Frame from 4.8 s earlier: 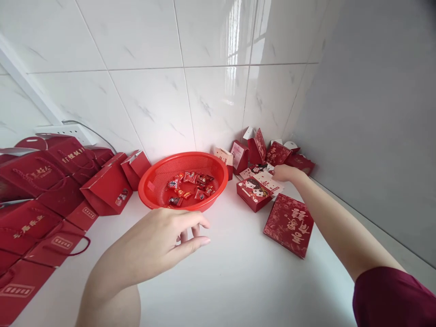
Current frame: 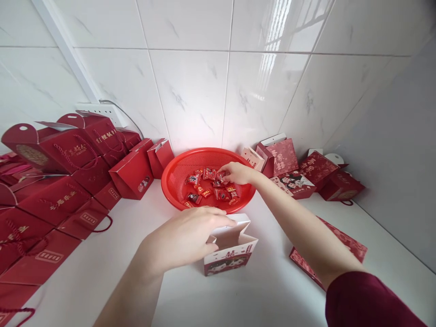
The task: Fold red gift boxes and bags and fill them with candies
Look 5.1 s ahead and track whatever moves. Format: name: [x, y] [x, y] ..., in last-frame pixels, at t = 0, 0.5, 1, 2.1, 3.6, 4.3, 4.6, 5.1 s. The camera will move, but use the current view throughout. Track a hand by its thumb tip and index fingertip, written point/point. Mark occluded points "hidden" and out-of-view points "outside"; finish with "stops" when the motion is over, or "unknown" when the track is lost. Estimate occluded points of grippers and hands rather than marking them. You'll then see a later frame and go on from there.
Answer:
small red and white candy: [221, 177] [229, 184] [230, 190] [231, 189] hidden hidden hidden hidden
orange-red candy with gold lettering: hidden hidden hidden hidden hidden [203, 183] [214, 170] [245, 196]
right hand: [222, 180]/[218, 177] [237, 190]/[236, 183] [244, 185]/[236, 177] [237, 199]/[235, 194] [267, 205]/[259, 209] [279, 196]/[273, 204] [274, 196]/[268, 204] [263, 207]/[253, 197]

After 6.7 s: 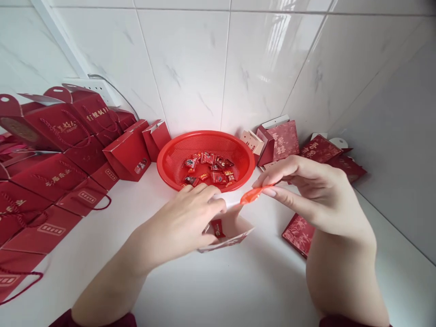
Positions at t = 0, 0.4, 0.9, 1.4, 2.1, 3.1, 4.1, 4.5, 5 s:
cartoon couple gift bag: [228, 229] [235, 236] [239, 238] [238, 230] [236, 231] [231, 227] [213, 225] [217, 228] [217, 228]
orange-red candy with gold lettering: [253, 194] [290, 233] [252, 187] hidden hidden hidden hidden hidden hidden
dark red snack packet: hidden hidden hidden hidden hidden [220, 154] [225, 151] [220, 165] [221, 171]
left hand: [219, 230]/[219, 223] [227, 249]/[235, 223] [224, 249]/[237, 226] [223, 237]/[241, 225] [216, 243]/[241, 218] [211, 231]/[222, 224] [217, 200]/[222, 205] [217, 157]/[222, 175] [224, 177]/[221, 178]
right hand: [267, 194]/[267, 189] [304, 225]/[317, 216] [259, 176]/[256, 173] [237, 155]/[230, 148] [217, 180]/[217, 177] [217, 158]/[218, 157] [228, 155]/[225, 149] [240, 181]/[225, 181] [232, 179]/[230, 172]

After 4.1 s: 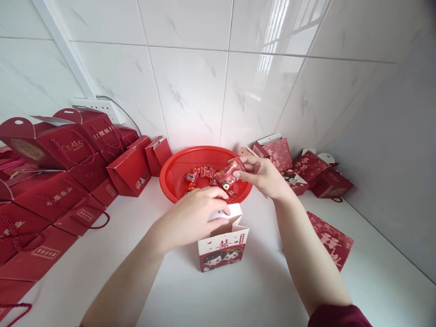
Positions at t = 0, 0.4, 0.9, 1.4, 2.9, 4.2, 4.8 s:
cartoon couple gift bag: [223, 243] [228, 246] [228, 246] [228, 246] hidden [230, 252] [227, 237]
dark red snack packet: [230, 170] [229, 185] [229, 191] [230, 197] [256, 245] [231, 252] hidden
left hand: [226, 217]/[230, 222] [227, 178]/[230, 194] [232, 196]/[229, 196] [239, 203]/[236, 202] unknown
right hand: [234, 174]/[230, 167] [248, 199]/[236, 201] [241, 198]/[237, 191] [241, 202]/[245, 198] [264, 247]/[259, 235] [252, 244]/[253, 254] [253, 239]/[249, 240]

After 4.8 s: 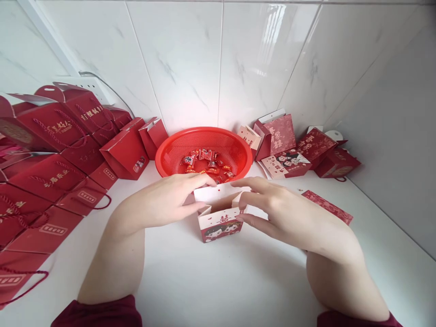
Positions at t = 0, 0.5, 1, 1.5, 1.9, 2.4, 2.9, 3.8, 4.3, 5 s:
orange-red candy with gold lettering: hidden hidden hidden hidden hidden hidden [195, 155] [230, 153] [244, 199] [246, 195]
left hand: [205, 200]/[214, 189] [193, 161]/[194, 160] [201, 163]/[199, 159] [192, 158]/[190, 156] [201, 146]/[197, 148] [195, 167]/[193, 166] [198, 161]/[195, 159] [234, 159]/[232, 169] [250, 199]/[235, 218] [239, 183]/[225, 207]
right hand: [242, 214]/[239, 215] [264, 198]/[258, 195] [289, 181]/[282, 178] [290, 178]/[282, 173] [288, 177]/[281, 172] [286, 178]/[279, 176] [282, 175]/[275, 173] [263, 165]/[264, 172] [241, 176]/[244, 216] [250, 185]/[254, 220]

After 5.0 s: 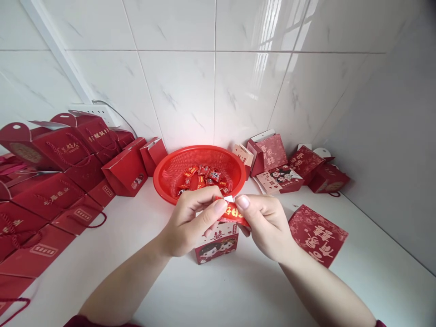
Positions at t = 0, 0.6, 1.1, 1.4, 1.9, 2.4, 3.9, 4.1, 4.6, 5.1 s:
cartoon couple gift bag: [216, 242] [216, 242] [216, 242] [216, 242] [216, 242] [216, 242] [216, 237] [223, 226] [219, 233] [224, 243]
orange-red candy with gold lettering: [233, 213] [234, 209] [230, 202] [234, 207] [225, 202] [223, 201] [229, 237] [237, 242] [231, 226] [247, 258]
left hand: [226, 202]/[215, 224] [222, 199]/[217, 221] [217, 191]/[211, 215] [220, 195]/[216, 216] [235, 202]/[229, 219] [222, 189]/[211, 207] [212, 221]/[206, 230] [207, 211]/[204, 224] [211, 216]/[203, 224] [208, 238]/[203, 246]
right hand: [236, 203]/[242, 237] [243, 196]/[239, 227] [227, 214]/[229, 198] [231, 214]/[234, 204] [228, 211]/[223, 197] [229, 194]/[230, 200] [243, 234]/[242, 241] [253, 238]/[255, 257] [247, 220]/[245, 229] [261, 257]/[263, 274]

